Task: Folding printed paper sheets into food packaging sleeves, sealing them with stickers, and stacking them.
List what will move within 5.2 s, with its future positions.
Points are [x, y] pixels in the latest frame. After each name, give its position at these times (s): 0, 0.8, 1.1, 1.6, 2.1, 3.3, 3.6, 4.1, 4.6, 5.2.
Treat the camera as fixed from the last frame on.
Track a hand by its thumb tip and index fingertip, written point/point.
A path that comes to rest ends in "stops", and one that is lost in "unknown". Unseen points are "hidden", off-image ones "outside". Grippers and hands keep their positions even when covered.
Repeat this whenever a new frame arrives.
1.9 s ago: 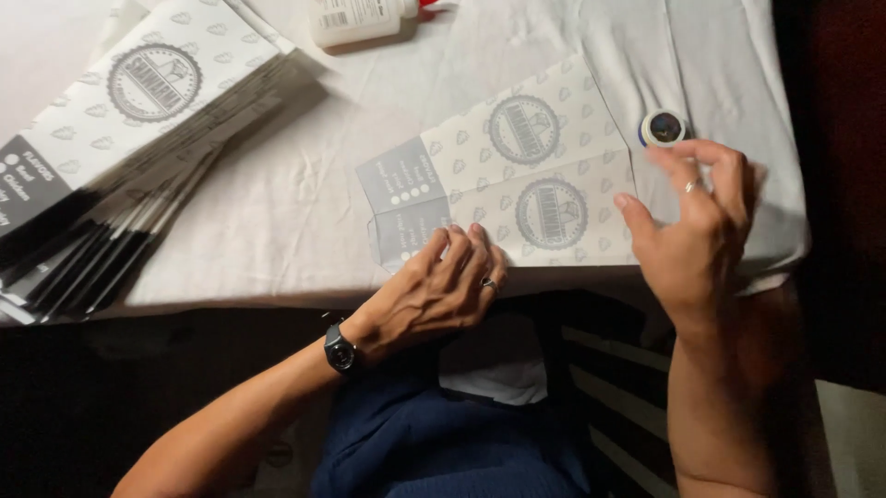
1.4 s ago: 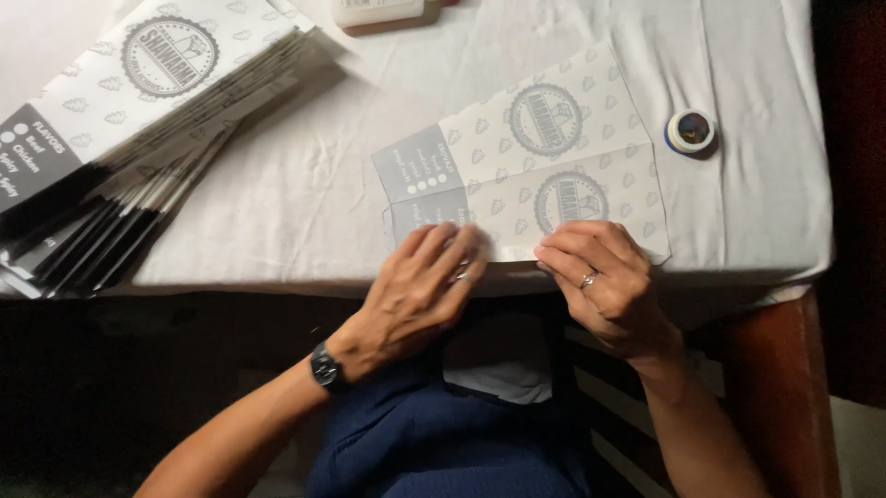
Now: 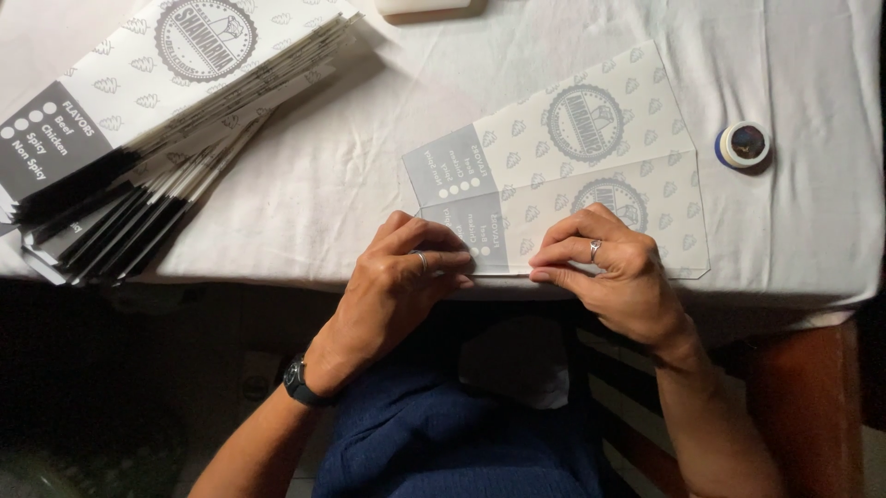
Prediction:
left hand: [469, 274]/[472, 261] [470, 259]/[472, 260] [468, 256]/[466, 259] [468, 257]/[464, 261] [454, 269]/[460, 257] [439, 246]/[420, 242] [479, 275]/[490, 267] [522, 314]/[533, 258] [461, 270]/[572, 260] [470, 272]/[611, 268]
right hand: [531, 265]/[532, 263] [530, 258]/[536, 264] [523, 270]/[535, 266] [527, 262]/[533, 264] [519, 264]/[525, 268] [516, 248]/[526, 248] [516, 252]/[525, 249] [582, 261]/[595, 260] [582, 258]/[621, 255] [617, 263]/[636, 257]

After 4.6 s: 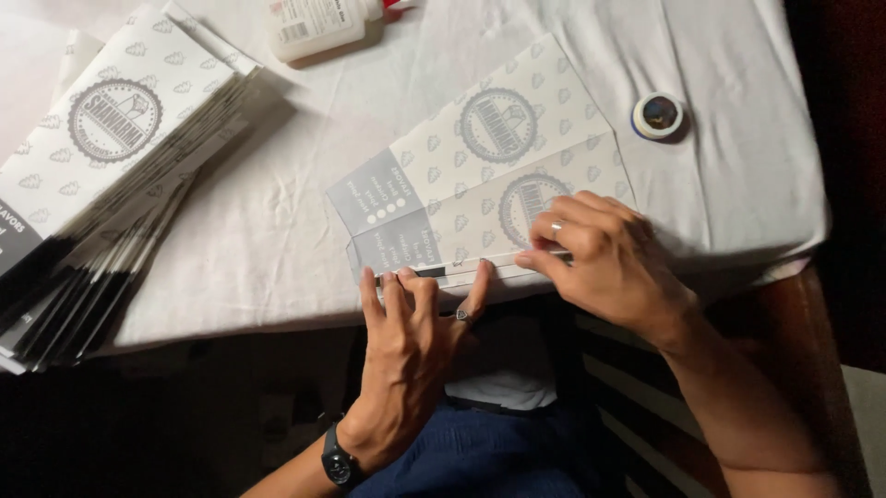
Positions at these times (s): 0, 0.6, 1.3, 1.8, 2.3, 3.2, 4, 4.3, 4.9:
printed shawarma paper sleeve sheet: [490, 180] [494, 181] [497, 177] [493, 180] [490, 184] [485, 186] [483, 189] [472, 189] [475, 183]
small round white and blue jar: [658, 116] [658, 116] [658, 116] [658, 116] [645, 143] [634, 246] [470, 277] [432, 274] [341, 286]
left hand: [398, 289]/[491, 263] [404, 290]/[531, 264] [404, 290]/[534, 259] [413, 294]/[527, 261] [415, 293]/[531, 259] [423, 295]/[532, 258] [449, 312]/[436, 276] [458, 313]/[442, 273] [350, 298]/[338, 287]
right hand: [516, 256]/[549, 248] [556, 253]/[569, 246] [602, 237]/[620, 225] [619, 233]/[634, 233] [618, 152]/[643, 139] [604, 254]/[616, 242] [456, 304]/[455, 271] [449, 283]/[432, 223] [497, 278]/[495, 267]

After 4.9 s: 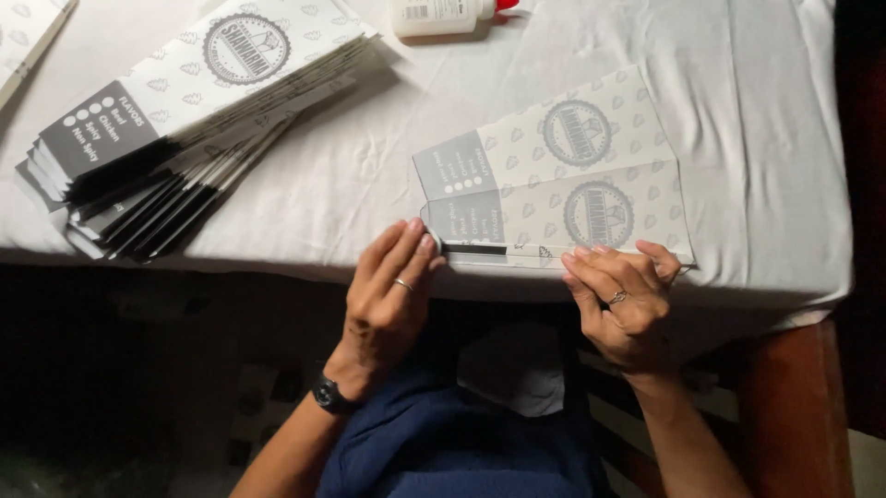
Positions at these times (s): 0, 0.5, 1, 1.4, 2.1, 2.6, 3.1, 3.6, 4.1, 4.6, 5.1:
printed shawarma paper sleeve sheet: [562, 178] [569, 180] [574, 184] [580, 182] [559, 161] [559, 169] [553, 172] [554, 200] [560, 197] [569, 196] [570, 198]
small round white and blue jar: [426, 243] [405, 228] [387, 220] stops
left hand: [439, 253]/[431, 241] [417, 239]/[409, 227] [456, 252]/[444, 269] [533, 240]/[543, 224] [521, 267]/[515, 252] [544, 266]/[518, 227] [542, 266]/[513, 220] [514, 257]/[516, 242] [471, 223]/[466, 231] [461, 213]/[461, 227] [474, 211]/[475, 224]
right hand: [562, 270]/[565, 258] [567, 277]/[569, 259] [571, 268]/[575, 259] [575, 253]/[579, 251] [539, 224]/[552, 237] [535, 98]/[534, 92] [547, 103]/[555, 96] [525, 228]/[531, 230] [567, 230]/[571, 233] [632, 250]/[631, 251] [633, 255]/[630, 252]

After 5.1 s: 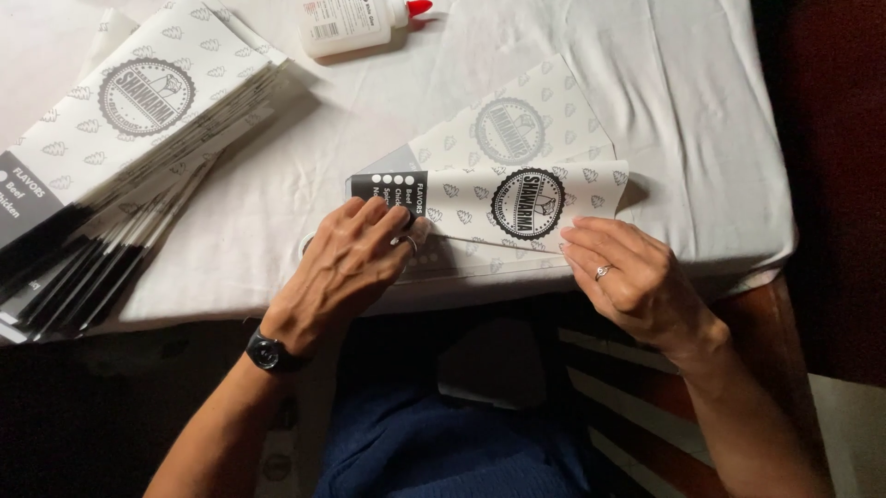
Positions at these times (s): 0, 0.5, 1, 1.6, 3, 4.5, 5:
small round white and blue jar: [307, 246] [307, 246] [307, 246] [307, 246] [391, 199] [605, 160] [344, 195]
left hand: [403, 233]/[405, 246] [398, 238]/[401, 250] [425, 246]/[433, 250] [455, 249]/[459, 242] [486, 286]/[518, 259] [454, 286]/[498, 243] [467, 289]/[499, 265]
right hand: [567, 252]/[563, 250] [572, 250]/[562, 248] [546, 243]/[544, 238] [547, 249]/[540, 245] [397, 228]/[379, 206] [598, 181]/[600, 162] [343, 223]/[340, 215]

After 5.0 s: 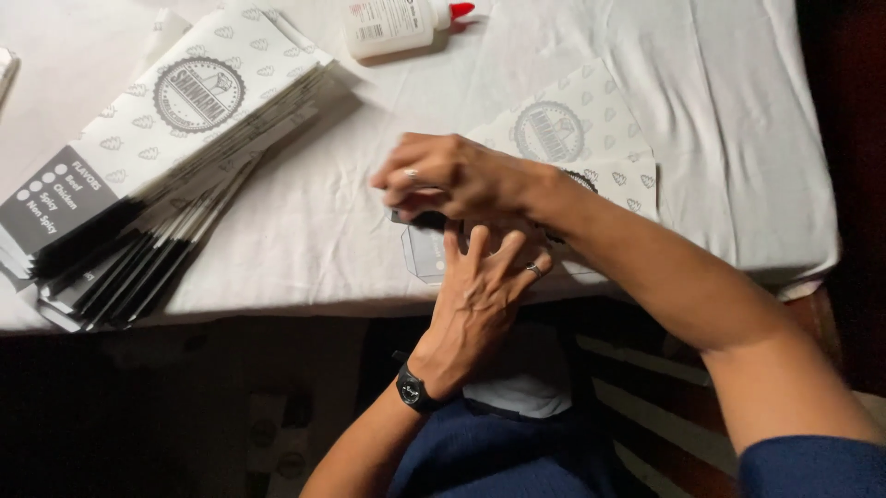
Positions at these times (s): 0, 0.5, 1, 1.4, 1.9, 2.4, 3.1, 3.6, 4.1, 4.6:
printed shawarma paper sleeve sheet: [533, 214] [536, 204] [433, 177] [346, 188] stops
printed shawarma paper sleeve sheet: [540, 152] [540, 152] [552, 194] [548, 181] [547, 182] [547, 181] [549, 185] [546, 183] stops
small round white and blue jar: [395, 187] [719, 161] [708, 159] stops
left hand: [508, 284]/[542, 261] [524, 255]/[535, 251] [386, 173]/[402, 113] [447, 237]/[449, 237] [490, 273]/[482, 268] [481, 263]/[477, 268] [454, 274]/[449, 274] [438, 262]/[433, 269] [440, 254]/[428, 265] [438, 251]/[425, 266]
right hand: [393, 214]/[391, 206] [709, 171]/[732, 144] [614, 269]/[610, 264] [589, 264]/[588, 253] [584, 262]/[589, 253] [535, 267]/[542, 261] [510, 265]/[519, 268] [516, 257]/[518, 267] [507, 251]/[511, 252] [509, 252]/[506, 252]

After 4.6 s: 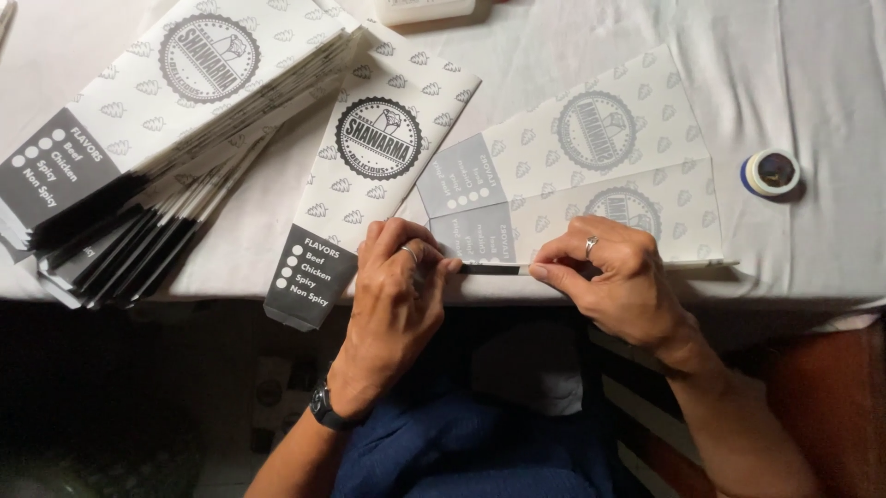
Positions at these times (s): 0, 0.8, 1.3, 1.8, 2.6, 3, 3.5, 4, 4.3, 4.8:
printed shawarma paper sleeve sheet: [581, 185] [589, 190] [588, 188] [589, 189] [589, 187] [587, 187] [598, 192] [588, 188] stops
small round white and blue jar: [770, 173] [770, 173] [770, 173] [770, 173] [770, 173] [770, 173] [770, 173] [625, 282] [702, 282] [724, 277]
left hand: [457, 256]/[442, 270] [491, 312]/[503, 272] [553, 340]/[556, 279] [541, 332]/[597, 280] [538, 338]/[604, 276] [538, 331]/[602, 274] [491, 295]/[613, 282] [493, 297]/[599, 269] [492, 297]/[606, 273] [497, 299]/[602, 267]
right hand: [534, 262]/[532, 263] [592, 268]/[592, 277] [585, 273]/[596, 267] [635, 273]/[647, 271] [663, 267]/[683, 264] [671, 265]/[695, 265] [752, 204]/[784, 193] [610, 303]/[622, 285] [674, 291]/[695, 276] [698, 286]/[723, 271]

